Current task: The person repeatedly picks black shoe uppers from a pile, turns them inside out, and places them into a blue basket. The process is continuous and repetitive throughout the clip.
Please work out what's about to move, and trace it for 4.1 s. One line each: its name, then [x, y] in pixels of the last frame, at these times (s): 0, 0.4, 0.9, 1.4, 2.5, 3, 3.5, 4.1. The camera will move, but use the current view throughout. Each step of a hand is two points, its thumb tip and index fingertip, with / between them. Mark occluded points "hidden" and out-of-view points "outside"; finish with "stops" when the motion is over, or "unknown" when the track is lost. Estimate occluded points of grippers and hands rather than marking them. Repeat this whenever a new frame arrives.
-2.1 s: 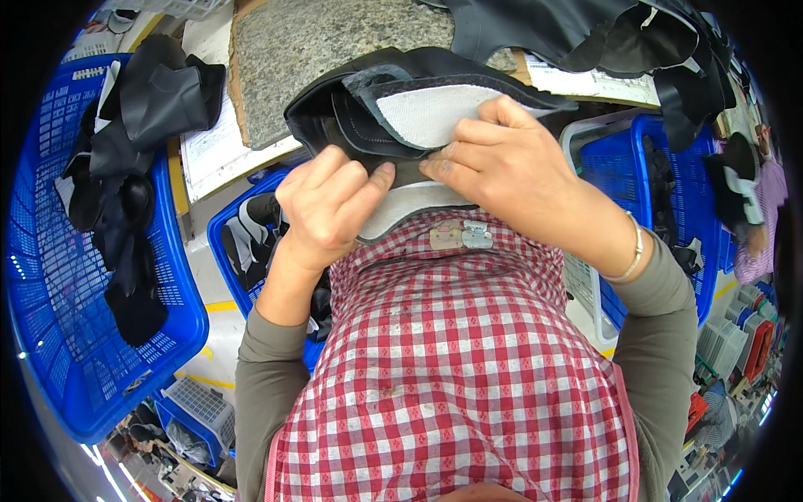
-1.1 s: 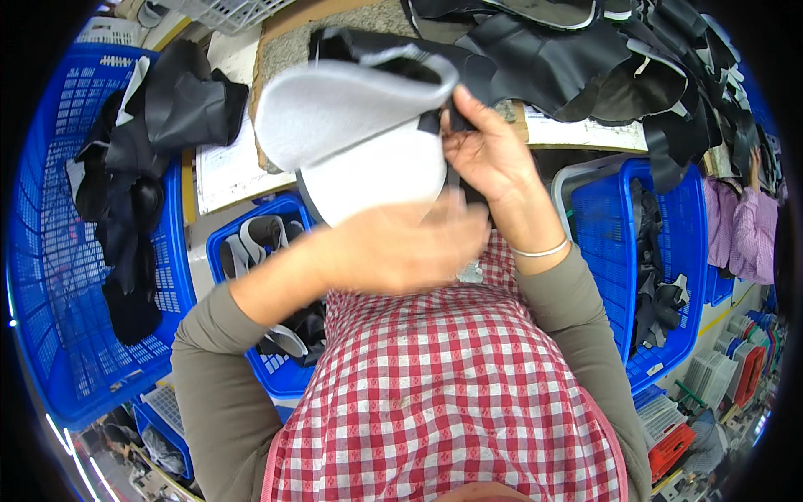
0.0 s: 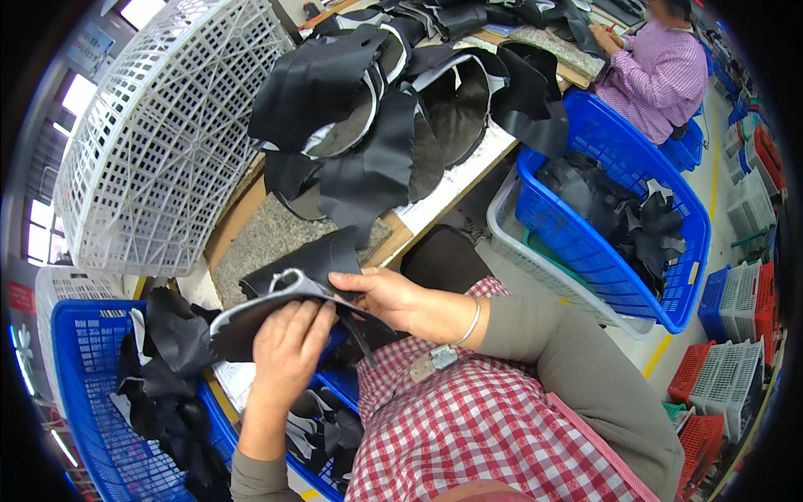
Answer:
black leather shoe upper with white lining: [295, 295] [301, 290] [313, 278] [256, 263] [356, 261] [356, 270] [363, 278] [365, 282]
left hand: [321, 330]/[327, 304] [336, 327]/[335, 317] [351, 335]/[347, 307] [349, 321]/[328, 300] [333, 281]/[333, 272] [335, 282]/[342, 270] [340, 297]/[352, 281] [347, 322]/[354, 335]
right hand: [332, 273]/[329, 283] [345, 282]/[335, 284] [342, 282]/[346, 288] [286, 290]/[287, 295] [363, 246]/[361, 247] [367, 257]/[369, 258] [373, 262]/[374, 262] [368, 273]/[378, 265]

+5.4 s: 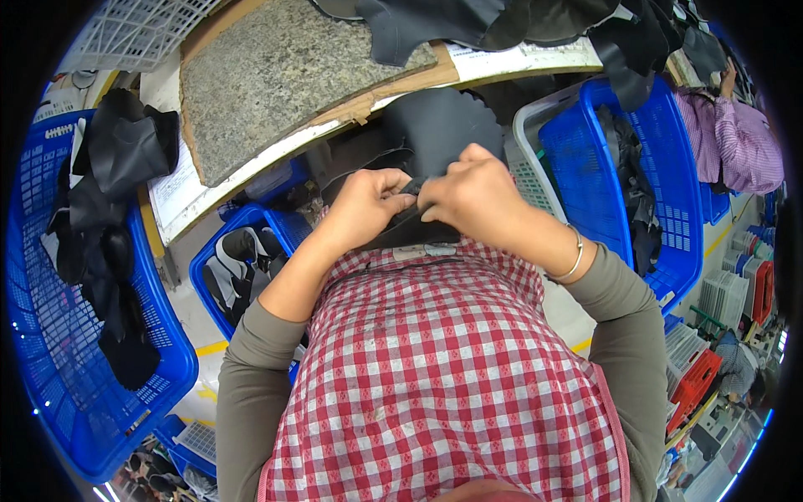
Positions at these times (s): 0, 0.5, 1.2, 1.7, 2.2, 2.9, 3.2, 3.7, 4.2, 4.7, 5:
black leather shoe upper with white lining: [420, 157] [422, 165] [421, 159] [387, 206] [426, 218] [405, 216] [406, 211] [405, 215] [416, 209] [348, 207] [39, 209]
left hand: [409, 204]/[412, 197] [410, 202]/[419, 189] [415, 198]/[415, 196] [371, 172]/[365, 175] [401, 184]/[412, 180] [386, 181]/[400, 184] [378, 203]/[371, 174] [387, 200]/[377, 185] [403, 188]/[394, 187] [252, 199]/[248, 203] [33, 251]/[30, 267]
right hand: [434, 214]/[436, 203] [429, 198]/[444, 196] [431, 195]/[440, 193] [397, 203]/[416, 185] [444, 220]/[440, 209] [417, 216]/[417, 201] [411, 207]/[415, 183] [399, 214]/[418, 187] [435, 210]/[457, 197] [462, 163]/[455, 156] [422, 178]/[418, 178]

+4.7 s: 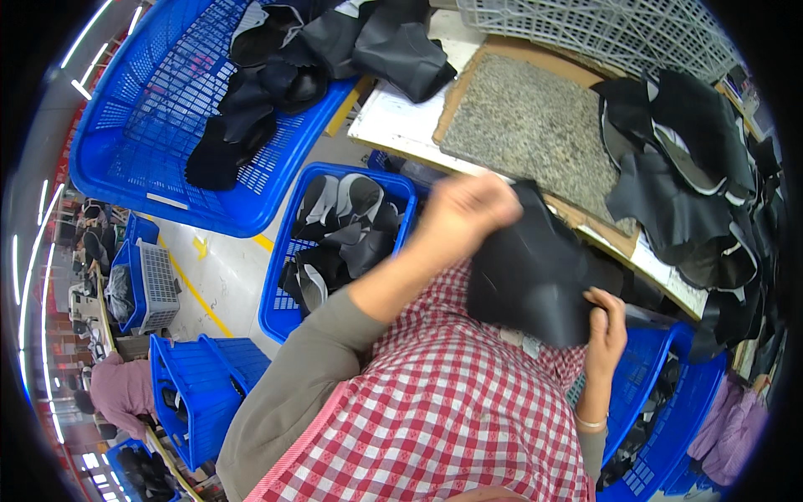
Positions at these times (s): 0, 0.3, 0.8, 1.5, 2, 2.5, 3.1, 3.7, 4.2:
black leather shoe upper with white lining: [529, 270] outside outside stops
black leather shoe upper with white lining: [696, 128] [696, 128] [715, 127] [624, 165] [653, 188] [636, 157] [681, 183] [624, 203] [629, 206]
left hand: [506, 207]/[498, 204] outside/[239, 0] [684, 76]/[677, 51] [558, 207]/[555, 181] [551, 219]/[567, 209] [540, 169]/[567, 159] [538, 187]/[573, 186] [523, 213]/[549, 201] [522, 237]/[547, 217]
right hand: [596, 308]/[594, 300] [566, 294]/[562, 291] [711, 194]/[715, 190] [602, 229]/[619, 202] [618, 194]/[630, 178] [621, 251]/[588, 239] [607, 246]/[629, 190] [592, 236]/[595, 227] [594, 254]/[597, 240]

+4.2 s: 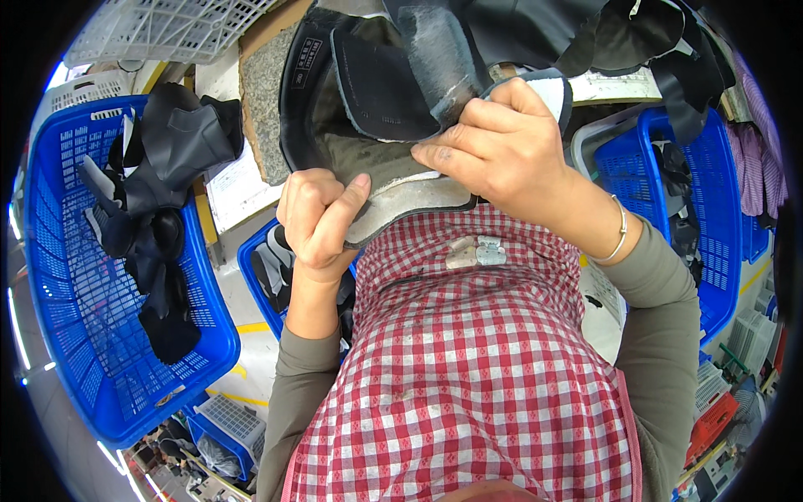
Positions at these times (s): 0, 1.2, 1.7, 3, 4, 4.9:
black leather shoe upper with white lining: [395, 113] [383, 60] [350, 92] [402, 99] [459, 186] [479, 180]
left hand: [369, 210]/[363, 181] [350, 120]/[316, 72] [244, 141]/[280, 116] [378, 117]/[407, 106] [433, 212]/[420, 185] [471, 211]/[479, 203]
right hand: [445, 161]/[433, 149] [425, 94]/[426, 95] [398, 103]/[406, 105] [421, 103]/[417, 101] [495, 232]/[498, 229] [494, 216]/[505, 211]

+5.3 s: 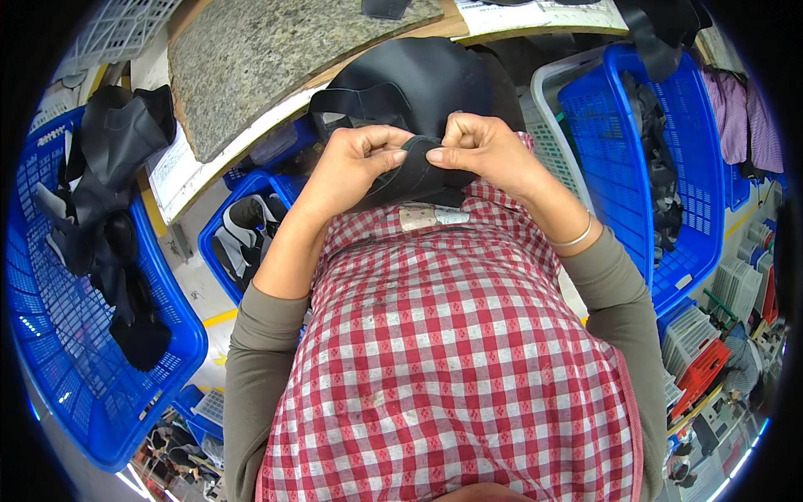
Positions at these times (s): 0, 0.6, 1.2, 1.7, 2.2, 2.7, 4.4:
black leather shoe upper with white lining: [412, 115] [403, 120] [371, 152] [418, 183] [410, 175] [417, 181] [191, 231]
left hand: [401, 156]/[412, 144] [401, 157]/[410, 147] [348, 136]/[343, 133] [376, 153]/[395, 142] [378, 150]/[396, 146] [376, 168]/[380, 133] [136, 97]/[169, 145]
right hand: [427, 154]/[456, 155] [420, 161]/[440, 160] [379, 161]/[398, 132] [438, 196]/[437, 171] [424, 188]/[426, 171] [420, 180]/[425, 165] [377, 109]/[337, 32]

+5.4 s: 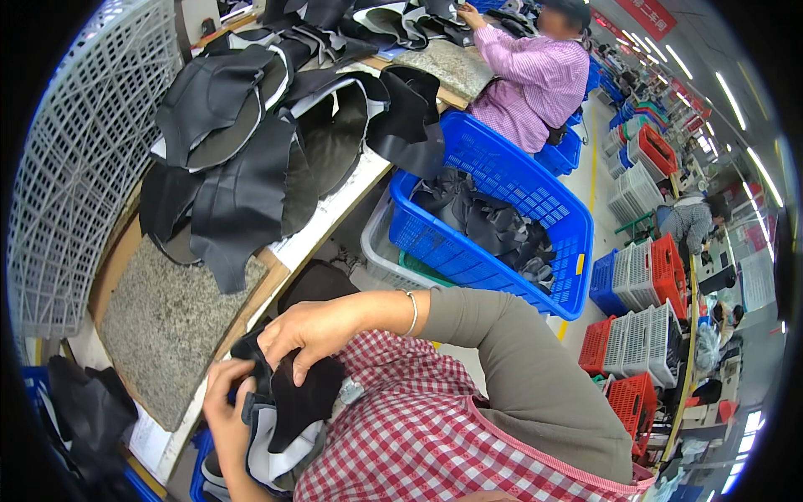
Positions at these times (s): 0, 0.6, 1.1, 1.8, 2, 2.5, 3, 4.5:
black leather shoe upper with white lining: [286, 402] [264, 401] [265, 389] [274, 389] [274, 391] [282, 385] [276, 380] [293, 377]
left hand: [264, 389]/[253, 366] [221, 399]/[213, 393] [280, 408]/[274, 385] [289, 429]/[286, 426] [294, 426]/[291, 423] [313, 405]/[305, 400] [266, 384]/[251, 366] [290, 400]/[280, 380]
right hand: [302, 381]/[280, 367] [300, 398]/[276, 390] [313, 377]/[288, 367] [338, 391]/[311, 392] [332, 391]/[314, 388] [344, 357]/[327, 350] [315, 382]/[310, 381] [300, 369]/[290, 361]

